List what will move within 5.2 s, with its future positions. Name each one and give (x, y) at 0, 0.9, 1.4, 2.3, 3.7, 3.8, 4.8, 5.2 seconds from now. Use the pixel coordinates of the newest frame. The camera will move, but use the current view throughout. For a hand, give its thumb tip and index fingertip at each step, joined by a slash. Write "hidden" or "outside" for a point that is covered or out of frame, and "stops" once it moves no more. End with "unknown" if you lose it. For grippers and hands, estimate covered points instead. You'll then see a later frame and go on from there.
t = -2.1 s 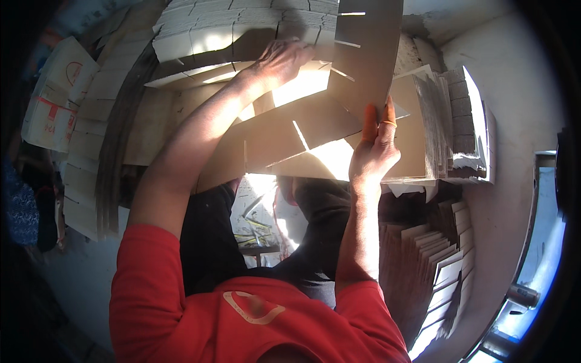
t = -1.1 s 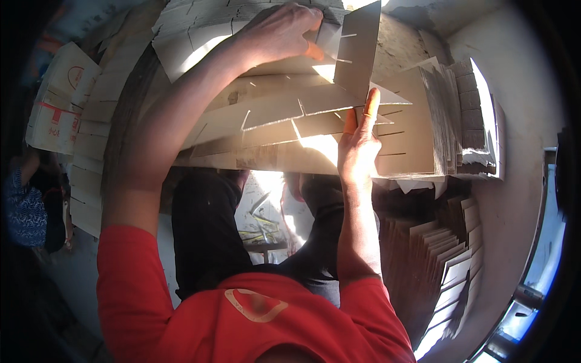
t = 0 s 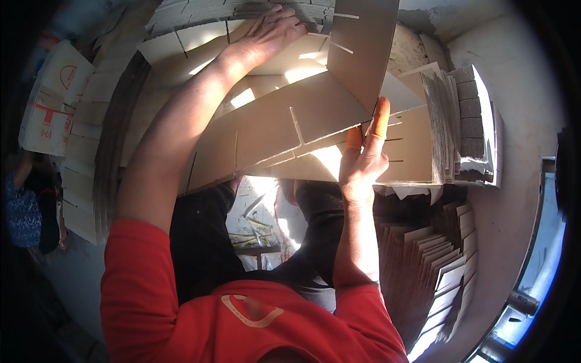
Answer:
short slotted cardboard divider: (361, 53) (363, 58) (356, 71) (355, 59) (325, 94) (328, 94) (349, 118) hidden
long slotted cardboard strip: (286, 154) (287, 161) (279, 159) (285, 159) (248, 157) (246, 159) (250, 163) (249, 164)
long slotted cardboard strip: (272, 123) (273, 128) (280, 126) (281, 136) (251, 127) (249, 128) (247, 143) (242, 146)
long slotted cardboard strip: (241, 50) (241, 61) (262, 72) (276, 105) (252, 98) (251, 98) (243, 110) (228, 114)
long slotted cardboard strip: hidden (239, 38) (239, 38) (242, 46) (251, 76) (249, 75) (226, 97) (211, 98)
long slotted cardboard strip: hidden hidden hidden hidden (235, 54) (233, 53) (215, 61) (202, 63)
short slotted cardboard divider: (407, 141) (407, 141) (407, 141) (407, 141) (407, 141) (407, 141) (474, 94) (348, 144)
left hand: (292, 33)/(301, 29) (294, 46)/(299, 45) (311, 68)/(316, 67) (286, 28)/(291, 26) (255, 79)/(259, 50) (249, 89)/(253, 57) (227, 146)/(228, 129) (245, 146)/(239, 145)
right hand: (354, 127)/(389, 103) (359, 133)/(390, 105) (353, 132)/(373, 104) (355, 136)/(373, 107) (364, 121)/(364, 102) (369, 121)/(370, 102) (471, 138)/(494, 124) (405, 146)/(438, 92)

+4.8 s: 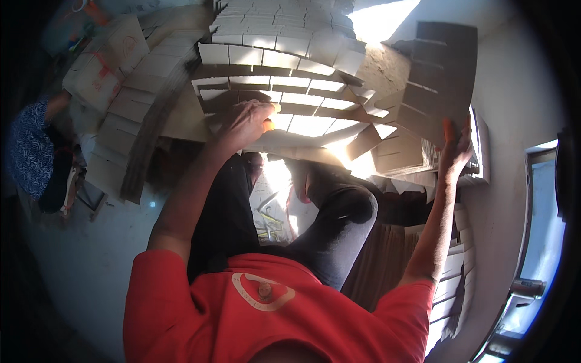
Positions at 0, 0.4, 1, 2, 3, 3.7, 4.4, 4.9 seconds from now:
short slotted cardboard divider: (360, 109) hidden hidden (362, 146) hidden (357, 97) (355, 100) (351, 96)
long slotted cardboard strip: (286, 138) (287, 135) (288, 137) (285, 134) (273, 137) (274, 136) (270, 138) (266, 139)
long slotted cardboard strip: (286, 123) (284, 121) (287, 123) (284, 110) (272, 113) (273, 115) (269, 117) (263, 116)
long slotted cardboard strip: (283, 102) (274, 101) (274, 100) (276, 95) (272, 88) (273, 91) (268, 92) (265, 91)
long slotted cardboard strip: (277, 85) (270, 82) (270, 82) (270, 76) (267, 66) (268, 68) stops
long slotted cardboard strip: (272, 60) (268, 58) (267, 58) (268, 54) (257, 43) stops
short slotted cardboard divider: (438, 82) (365, 86) (364, 86) (345, 86) (339, 88) (329, 92) (326, 95) (320, 90)
left hand: (271, 122)/(273, 110) (287, 122)/(283, 120) (288, 121)/(286, 120) (285, 94)/(281, 94) (270, 58)/(281, 55) (272, 57)/(283, 52) (271, 58)/(275, 54) (282, 54)/(294, 43)
right hand: (448, 120)/(466, 111) (397, 114)/(413, 80) (394, 108)/(406, 74) (374, 106)/(378, 72) (368, 112)/(377, 79) (348, 130)/(349, 95) (345, 133)/(350, 104) (340, 131)/(343, 100)

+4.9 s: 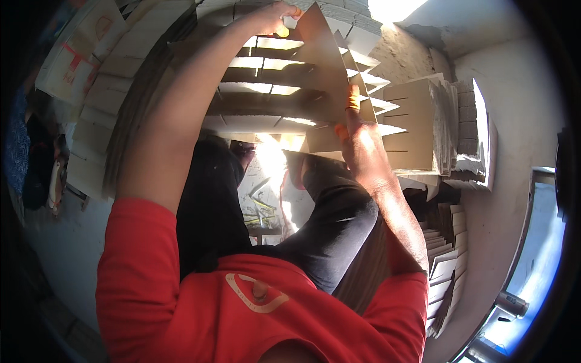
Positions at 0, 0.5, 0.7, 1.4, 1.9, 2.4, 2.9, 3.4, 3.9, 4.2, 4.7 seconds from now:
short slotted cardboard divider: (358, 82) (359, 85) (365, 89) (355, 79) (363, 102) (363, 102) (364, 101) (365, 99) (366, 97) (366, 101) (367, 102)
long slotted cardboard strip: (259, 124) (261, 124) (263, 127) (260, 129) (290, 128) (290, 128) (272, 132) (267, 132) (266, 132) (271, 131) (285, 125)
long slotted cardboard strip: (256, 98) (259, 98) (262, 100) (260, 103) (289, 100) (289, 100) (267, 119) (265, 117) (263, 114) (269, 113) (288, 95)
long slotted cardboard strip: (259, 71) (260, 69) (264, 72) (262, 74) (289, 74) (289, 74) (265, 97) (259, 94) (258, 87) (263, 92) (287, 70)
long slotted cardboard strip: (263, 47) (263, 49) (265, 49) (268, 49) (289, 52) (289, 52) (261, 72) (256, 71) (255, 65) (257, 69) (287, 49)
long slotted cardboard strip: (254, 16) (255, 20) (257, 21) (264, 28) (290, 38) (290, 38) (261, 48) (253, 47) (251, 43) (254, 49) (287, 34)
short slotted cardboard divider: (325, 77) (322, 80) (330, 81) (319, 94) (326, 97) (326, 97) (328, 93) (330, 89) (332, 85) (331, 85) (332, 96)
short slotted cardboard divider: (410, 125) (410, 125) (410, 125) (410, 125) (410, 125) (413, 125) (378, 99) (313, 85) (283, 78) (282, 79) (285, 91)
left hand: (281, 29)/(296, 17) (274, 28)/(279, 23) (284, 50)/(280, 44) (275, 41)/(277, 22) (259, 124)/(267, 85) (257, 128)/(264, 103) (260, 122)/(262, 112) (265, 121)/(263, 116) (269, 117)/(266, 112) (269, 116)/(268, 111) (264, 118)/(268, 109)
right hand: (346, 129)/(354, 92) (344, 130)/(353, 94) (343, 128)/(358, 93) (360, 109)/(383, 87) (418, 127)/(439, 117) (427, 142)/(437, 144) (412, 113)/(435, 81) (353, 96)/(374, 56) (311, 111)/(304, 95) (307, 123)/(302, 115) (429, 127)/(447, 116)

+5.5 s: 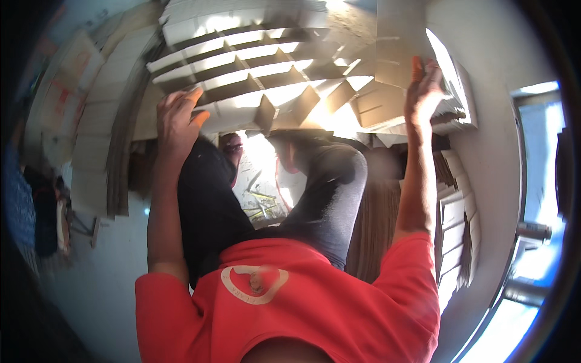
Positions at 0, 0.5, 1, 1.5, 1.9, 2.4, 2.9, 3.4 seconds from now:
short slotted cardboard divider: (320, 73) (318, 67) (316, 62) (312, 62) (328, 64) hidden hidden hidden
long slotted cardboard strip: (256, 107) (238, 112) (251, 122) (255, 119) (249, 107) hidden hidden hidden
long slotted cardboard strip: (243, 65) (242, 68) (242, 71) (241, 74) (230, 61) hidden hidden hidden
long slotted cardboard strip: (236, 48) (235, 51) (234, 54) (234, 57) (222, 43) hidden hidden hidden
short slotted cardboard divider: (290, 77) (287, 74) (283, 70) (279, 67) (287, 71) hidden hidden hidden
short slotted cardboard divider: (251, 82) (249, 78) (247, 74) (244, 70) (256, 79) hidden hidden hidden
short slotted cardboard divider: (401, 44) (224, 57) (201, 69) (203, 82) (207, 94) hidden hidden hidden
left hand: (202, 114)/(200, 90) (204, 111)/(203, 102) (204, 111)/(206, 103) (207, 110)/(207, 103) (204, 111)/(200, 83) (206, 75)/(213, 56) (117, 112)/(117, 88) (104, 132)/(96, 128)
right hand: (416, 63)/(428, 59) (275, 49)/(276, 14) (235, 70)/(228, 62) (231, 111)/(219, 74) (251, 49)/(276, 13) (260, 86)/(264, 76) (318, 76)/(314, 53) (394, 98)/(407, 88)

